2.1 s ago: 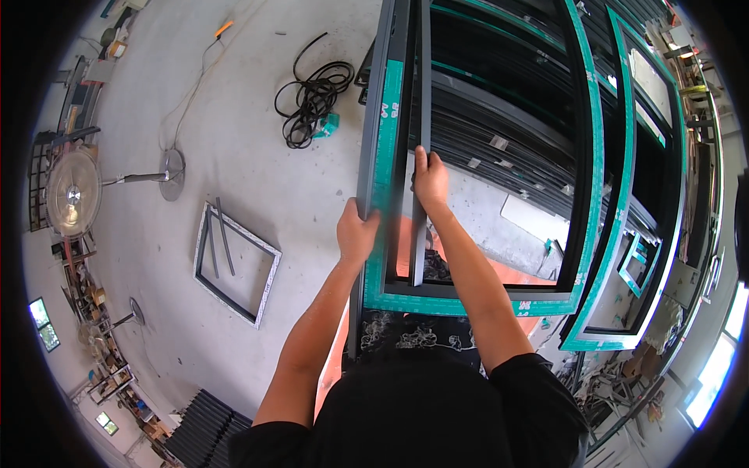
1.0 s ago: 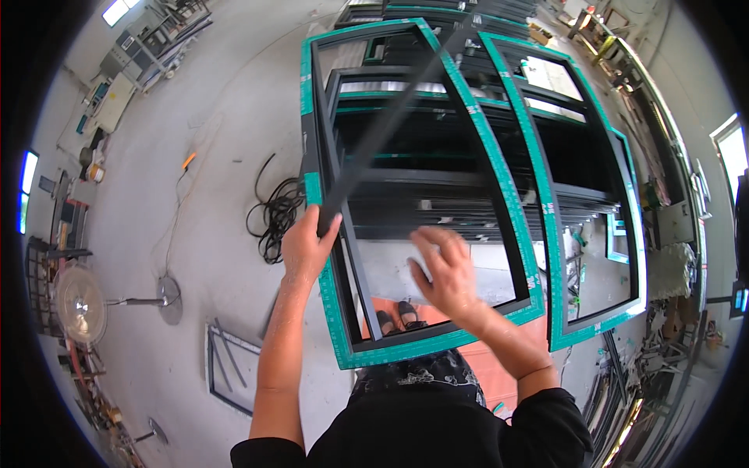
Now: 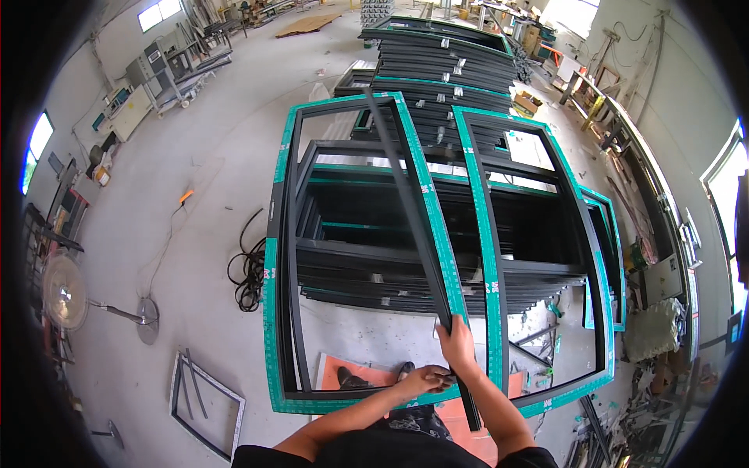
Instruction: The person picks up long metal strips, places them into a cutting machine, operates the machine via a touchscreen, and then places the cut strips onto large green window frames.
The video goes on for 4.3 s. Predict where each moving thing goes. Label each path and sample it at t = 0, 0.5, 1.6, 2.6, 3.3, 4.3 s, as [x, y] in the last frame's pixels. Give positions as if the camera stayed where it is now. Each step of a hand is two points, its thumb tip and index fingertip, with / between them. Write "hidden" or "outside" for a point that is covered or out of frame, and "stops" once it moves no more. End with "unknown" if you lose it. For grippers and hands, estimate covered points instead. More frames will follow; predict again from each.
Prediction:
long dark grey metal strip: [419, 228] [421, 222] [431, 256] [431, 261] [429, 236] [418, 187]
left hand: [444, 381]/[449, 375] [449, 345]/[449, 344] [449, 341]/[450, 339] [445, 340]/[445, 341] [456, 347]/[447, 345] [467, 355]/[456, 350]
right hand: [438, 327]/[451, 324] [426, 276]/[437, 278] [471, 284]/[474, 282] [456, 320]/[463, 322] [432, 269]/[453, 256] [413, 170]/[432, 167]

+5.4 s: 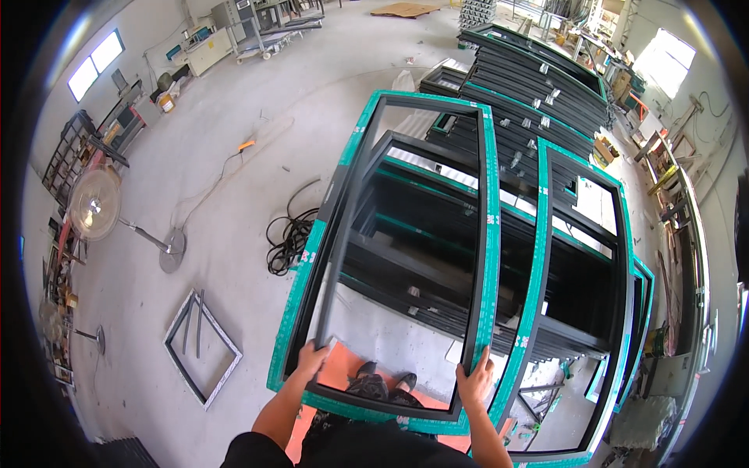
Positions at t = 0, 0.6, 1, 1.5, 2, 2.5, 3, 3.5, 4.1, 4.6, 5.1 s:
long dark grey metal strip: [341, 234] [366, 228] [354, 238] [355, 238] [357, 236] [352, 246] [360, 255] [340, 256] [327, 252] [363, 253] [446, 300]
left hand: [330, 349]/[324, 351] [330, 355]/[322, 352] [327, 356]/[319, 355] [326, 353]/[316, 353] [326, 354]/[317, 349] [323, 353]/[312, 348] [287, 352]/[285, 348] [294, 357]/[286, 351] [293, 363]/[281, 352] [285, 341]/[280, 334] [454, 391]/[469, 376]
right hand: [462, 367]/[492, 347] [346, 323]/[361, 311] [323, 299]/[326, 309] [322, 298]/[325, 309] [325, 295]/[327, 307] [322, 294]/[326, 305] [322, 291]/[327, 300] [308, 290]/[321, 297] [300, 290]/[312, 298] [351, 304]/[359, 311] [425, 456]/[433, 460]

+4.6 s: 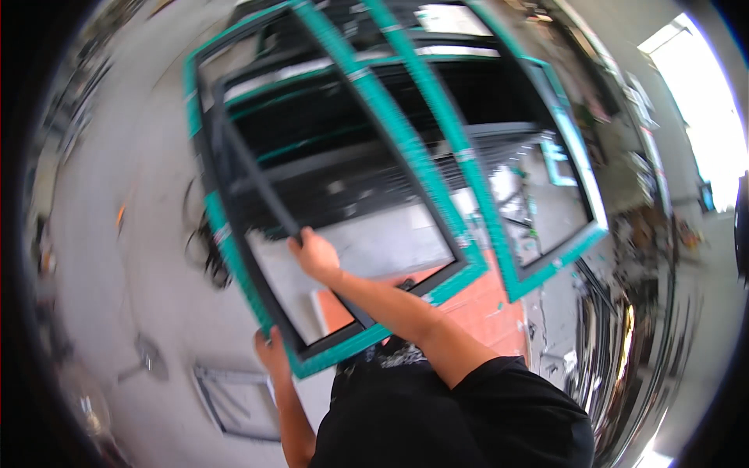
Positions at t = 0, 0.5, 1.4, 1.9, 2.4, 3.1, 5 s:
long dark grey metal strip: [269, 197] [427, 186] [627, 212] [635, 213] [660, 208] [663, 305] [608, 301]
left hand: [275, 329]/[267, 328] [448, 232]/[450, 206] [621, 249]/[620, 238] [631, 250]/[626, 251] [641, 240]/[637, 241] [619, 234]/[616, 234] [604, 255]/[601, 249]
right hand: [292, 242]/[305, 242] [475, 317]/[485, 315] [598, 309]/[600, 310] [620, 287]/[620, 291] [647, 260]/[647, 264] [655, 294]/[653, 295] [605, 275]/[603, 276]

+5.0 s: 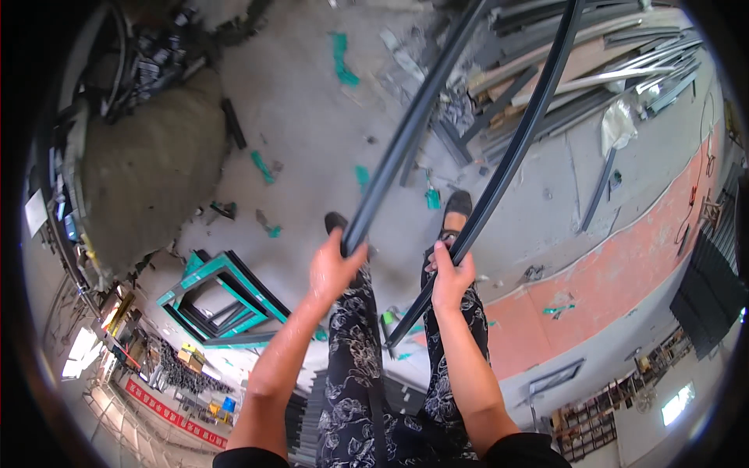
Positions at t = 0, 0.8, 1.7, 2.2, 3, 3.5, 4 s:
long dark grey metal strip: [524, 135] hidden outside outside outside outside outside
long dark grey metal strip: [415, 117] hidden outside [354, 454] [395, 449] [406, 450] [419, 448]
left hand: [367, 248]/[350, 244] outside/[335, 461] outside outside outside outside outside

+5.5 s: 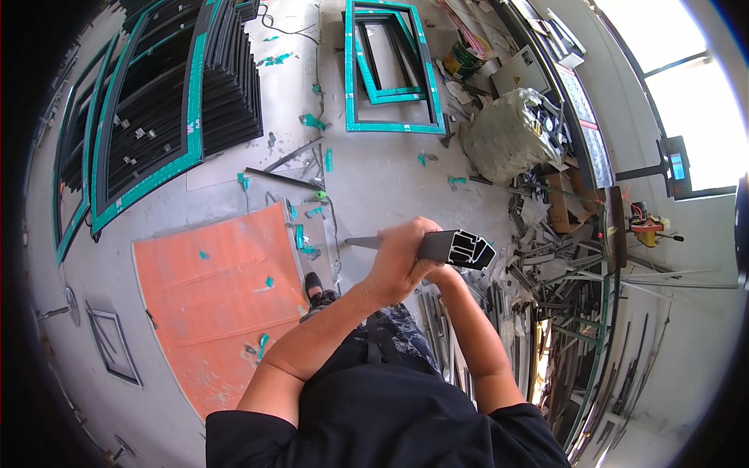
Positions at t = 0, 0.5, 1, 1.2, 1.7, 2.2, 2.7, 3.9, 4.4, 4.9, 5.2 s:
long dark grey metal strip: [439, 252] [444, 254] [439, 244] [427, 234] [410, 225] [466, 199] [411, 168] [150, 123] [140, 111] stops
long dark grey metal strip: [427, 245] [432, 247] [427, 239] [411, 230] [394, 219] [310, 231] [145, 309] [105, 286] [68, 276] [62, 182] [68, 169]
left hand: [446, 259]/[437, 236] [449, 262]/[441, 238] [445, 254]/[438, 229] [429, 245]/[418, 215] [402, 233]/[386, 209] [327, 231]/[318, 226] [145, 305]/[151, 296] [109, 304]/[117, 316] [69, 278]/[71, 287] [67, 273]/[71, 275] [67, 266]/[67, 273]
right hand: [397, 254]/[399, 240] [398, 255]/[394, 239] [393, 249]/[386, 231] [387, 248]/[388, 237] [374, 241]/[376, 221] [454, 200]/[455, 193] [406, 191]/[423, 170] [140, 126]/[148, 121] [90, 188]/[92, 178] [65, 127]/[69, 130] [64, 183]/[67, 176]

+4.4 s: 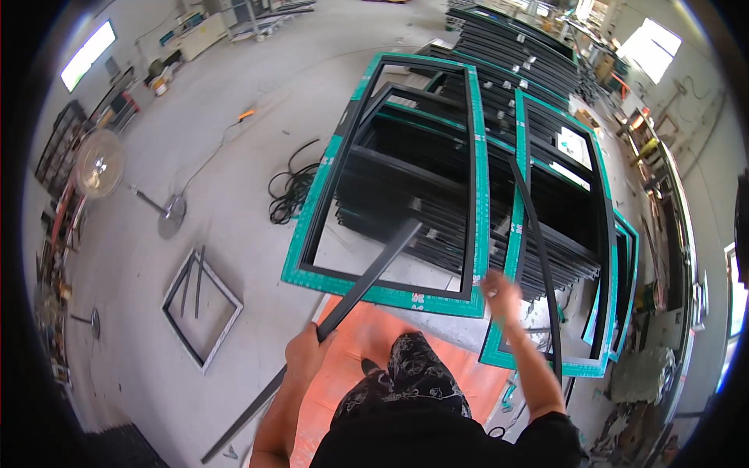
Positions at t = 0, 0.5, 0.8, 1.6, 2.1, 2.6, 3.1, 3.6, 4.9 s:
long dark grey metal strip: [328, 324] [417, 213] [401, 185] [357, 153] [358, 159] [358, 158] [352, 173] [350, 181] [349, 172]
left hand: [336, 334]/[317, 337] [330, 321]/[318, 315] [315, 295]/[301, 298] [338, 271]/[326, 265] [341, 273]/[329, 269] [344, 270]/[331, 265] [278, 263]/[272, 259] [302, 268]/[298, 266] [309, 266]/[300, 264]
right hand: [480, 289]/[486, 279] [462, 150]/[460, 159] [384, 194]/[397, 193] [350, 183]/[347, 191] [351, 189]/[348, 197] [353, 187]/[349, 195] [347, 181]/[348, 194] [347, 185]/[352, 190] [343, 185]/[344, 194]

